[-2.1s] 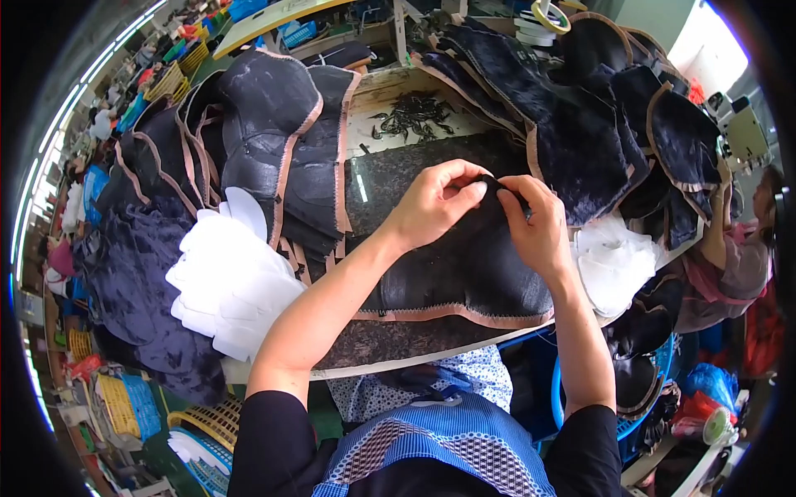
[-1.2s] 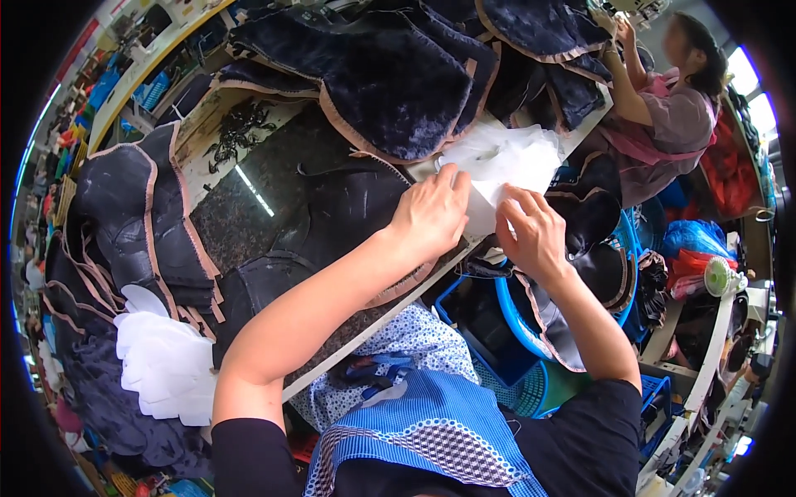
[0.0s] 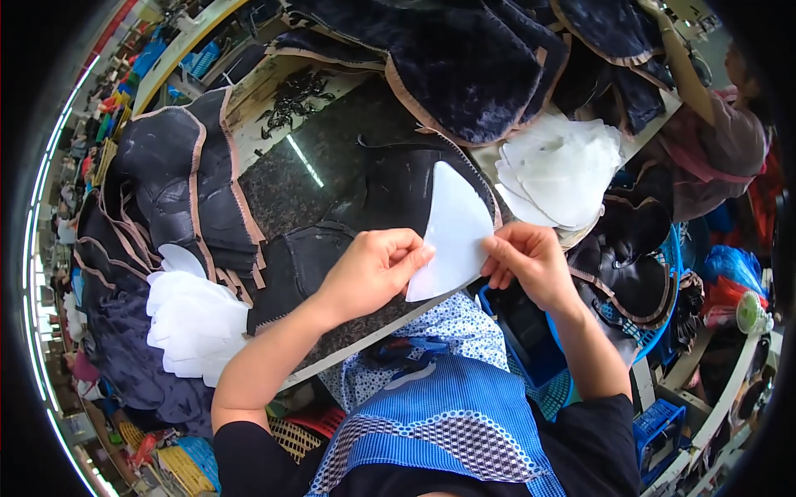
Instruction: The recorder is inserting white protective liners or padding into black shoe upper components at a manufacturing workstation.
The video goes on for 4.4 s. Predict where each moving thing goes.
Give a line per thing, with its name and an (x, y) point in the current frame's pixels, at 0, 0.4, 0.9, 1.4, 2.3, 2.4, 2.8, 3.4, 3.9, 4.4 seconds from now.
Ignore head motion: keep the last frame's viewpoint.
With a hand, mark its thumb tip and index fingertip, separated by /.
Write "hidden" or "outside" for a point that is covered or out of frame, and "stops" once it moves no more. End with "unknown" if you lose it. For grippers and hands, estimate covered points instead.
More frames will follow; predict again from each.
white triangular toe liner: (451, 234) (460, 215) (432, 227) stops
white notched half-moon heel liner: hidden hidden hidden hidden (252, 378) (303, 374) (342, 321) (352, 290) stops
left hand: (436, 252)/(429, 263) (446, 234)/(428, 246) (366, 304)/(338, 273) (271, 369)/(250, 368) (289, 405)/(263, 396) (332, 419)/(308, 410) (291, 336)/(307, 350) (313, 312)/(293, 313) (335, 303)/(310, 283) (335, 319)/(327, 320)
right hand: (486, 239)/(483, 251) (487, 224)/(494, 237) (505, 212)/(491, 186) (276, 303)/(265, 297) (248, 377)/(260, 380) (290, 361)/(301, 365) (337, 306)/(359, 314) (362, 261)/(364, 249) (345, 308)/(321, 284) (365, 301)/(337, 288)

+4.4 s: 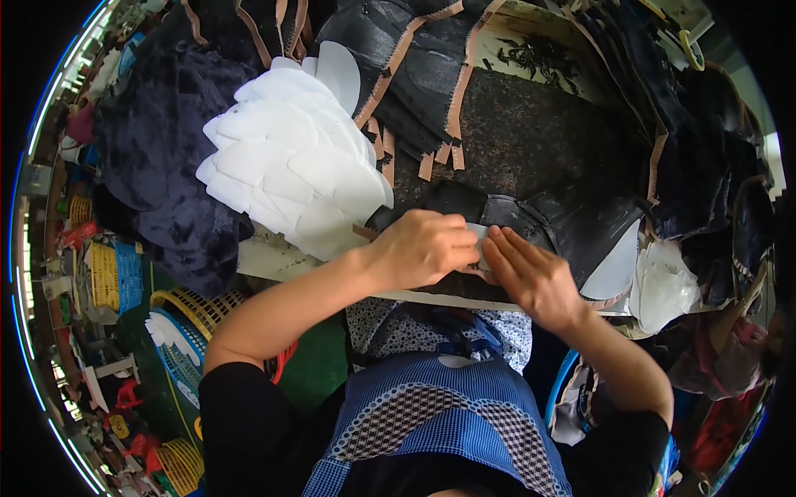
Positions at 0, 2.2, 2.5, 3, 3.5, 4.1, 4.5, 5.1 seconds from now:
black leather shoe upper with tan trim: (553, 226) (553, 226) (553, 226) (553, 226) (553, 226) (553, 226) (466, 194) (464, 238)
dark plush boot lining: hidden (485, 300) (534, 299) (509, 340) (504, 264) (491, 253) (480, 250) (467, 273)
left hand: (464, 264)/(455, 259) (308, 115)/(405, 152) (479, 252)/(476, 237) (460, 274)/(415, 279) (433, 192)/(406, 194) (434, 207)/(417, 204) (437, 201)/(419, 200) (435, 234)/(422, 222)
right hand: (502, 268)/(493, 239) (606, 356)/(605, 329) (591, 329)/(591, 294) (563, 331)/(586, 337) (539, 226)/(546, 219) (527, 226)/(536, 225) (485, 208)/(490, 189) (481, 241)/(483, 225)

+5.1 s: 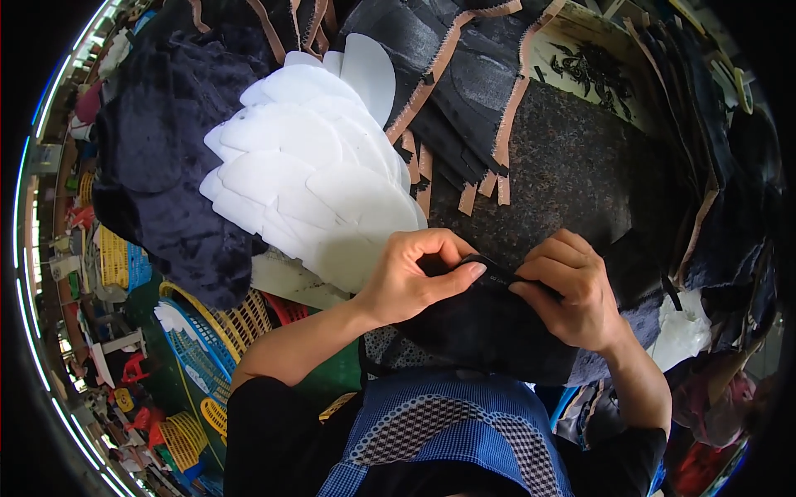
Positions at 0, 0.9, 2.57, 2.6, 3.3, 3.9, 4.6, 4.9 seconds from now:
black leather shoe upper with tan trim: (500, 271) (533, 271) (675, 282) (674, 278) (681, 332) (669, 479) (592, 413) (584, 364)
dark plush boot lining: (504, 326) (537, 322) (761, 299) (761, 300) (697, 355) (652, 354) (573, 305) (548, 265)
left hand: (475, 278)/(463, 263) (466, 283)/(508, 281) (658, 281)/(669, 256) (661, 286)/(675, 252) (724, 258)/(703, 243) (684, 36)/(660, 134) (449, 242)/(460, 232) unknown
right hand: (522, 290)/(528, 276) (568, 286)/(575, 281) (661, 355)/(676, 326) (657, 358)/(671, 328) (624, 356)/(659, 335) (580, 385)/(602, 386) (445, 329)/(456, 323) (410, 267)/(415, 259)

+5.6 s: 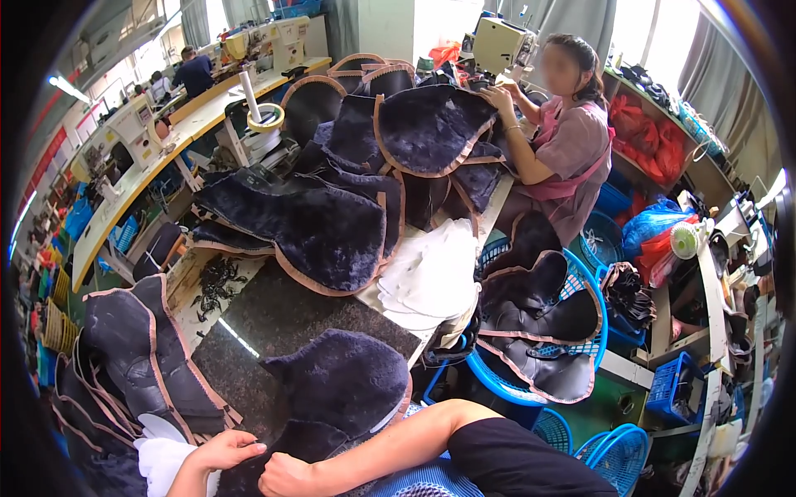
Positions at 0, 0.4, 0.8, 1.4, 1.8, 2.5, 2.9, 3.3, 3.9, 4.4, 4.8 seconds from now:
black leather shoe upper with tan trim: (311, 429) (311, 427) (308, 428) (311, 430) (306, 420) (326, 439) (317, 450) (322, 449) (339, 438) (351, 435) (342, 441)
dark plush boot lining: (326, 400) (327, 396) (325, 401) (341, 415) (345, 429) (339, 436) (323, 450) (326, 449) (345, 439) (357, 432) (351, 438)
left hand: (265, 448)/(261, 457) (260, 444)/(261, 450) (256, 442)/(259, 444) (277, 441)/(272, 439) (279, 438)/(275, 437) (286, 435)/(284, 434) (289, 446)/(283, 443) (295, 449)/(290, 452) (326, 455)/(322, 432) (326, 437)/(318, 407) (320, 404)/(301, 377)
right hand: (283, 490)/(278, 483) (280, 488)/(278, 483) (275, 488)/(275, 482) outside/(288, 493) outside outside (316, 412)/(297, 405) (316, 409)/(321, 400) (333, 402)/(335, 395) (324, 385)/(336, 370) (316, 391)/(326, 374)

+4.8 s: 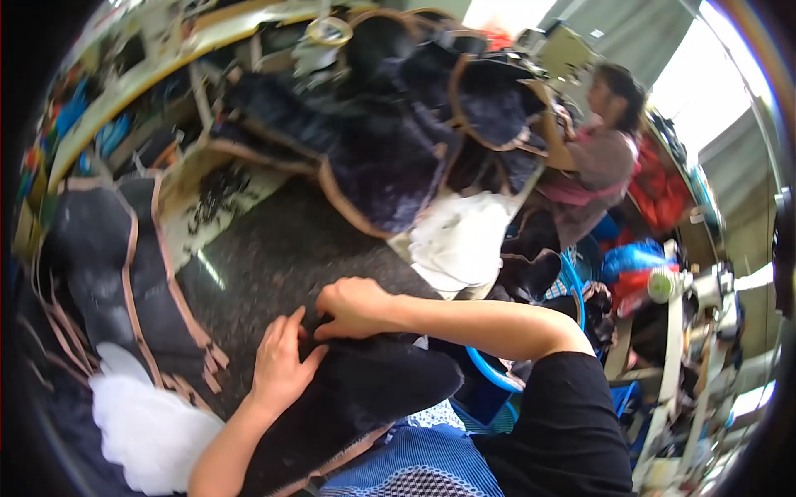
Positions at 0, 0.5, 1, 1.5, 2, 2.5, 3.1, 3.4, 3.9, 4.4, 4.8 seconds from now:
black leather shoe upper with tan trim: (342, 398) (348, 388) (349, 405) (361, 394) (313, 358) (329, 363) (339, 364) (322, 364) (311, 360) (315, 344) (300, 361)
dark plush boot lining: (352, 395) (360, 385) (355, 401) (370, 387) (309, 340) (317, 339) (309, 319) (320, 346) (317, 349) (321, 331) (308, 353)
left hand: (322, 353)/(307, 318) (344, 351)/(349, 325) (349, 371)/(358, 340) (353, 339)/(338, 326) (263, 286)/(246, 278) (320, 407)/(317, 363) (326, 379)/(303, 344) (315, 396)/(320, 374) (336, 412)/(341, 390) (333, 380)/(326, 366) (293, 306)/(292, 315)
right hand: (322, 337)/(333, 319) (375, 334)/(373, 318) (372, 343)/(377, 331) (356, 318)/(336, 282) (368, 276)/(374, 245) (362, 279)/(369, 270) (371, 254)/(365, 267) (382, 289)/(380, 294) (382, 304)/(398, 298) (360, 347)/(362, 343) (344, 356)/(357, 343)

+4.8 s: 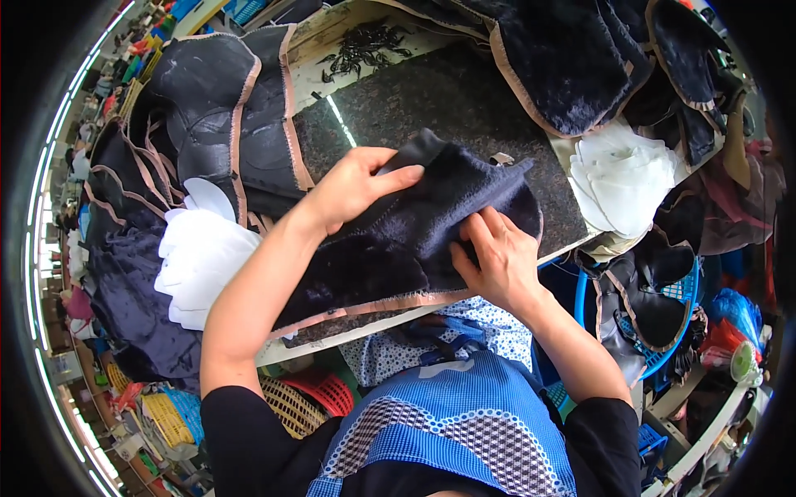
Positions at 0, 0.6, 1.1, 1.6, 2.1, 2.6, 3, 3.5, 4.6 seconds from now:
black leather shoe upper with tan trim: (404, 236) (442, 250) (417, 245) (423, 281) (476, 238) (274, 118) (344, 224) (322, 236) (378, 161)
dark plush boot lining: (417, 230) (333, 281) (431, 241) (439, 278) (490, 219) outside (189, 38) (211, 99) hidden
left hand: (419, 173)/(414, 184) (429, 274)/(431, 269) (415, 191)/(390, 190) (433, 232)/(442, 183) (421, 235)/(392, 124) (186, 111)/(229, 67) (217, 190)/(154, 76) (226, 197)/(211, 195) (349, 200)/(367, 156)
right hand: (455, 248)/(475, 238) (471, 231)/(483, 202) (455, 191)/(482, 112) (472, 149)/(515, 177) (533, 111)/(504, 120) outside (249, 137)/(257, 89) (337, 201)/(382, 158) outside/(434, 1)

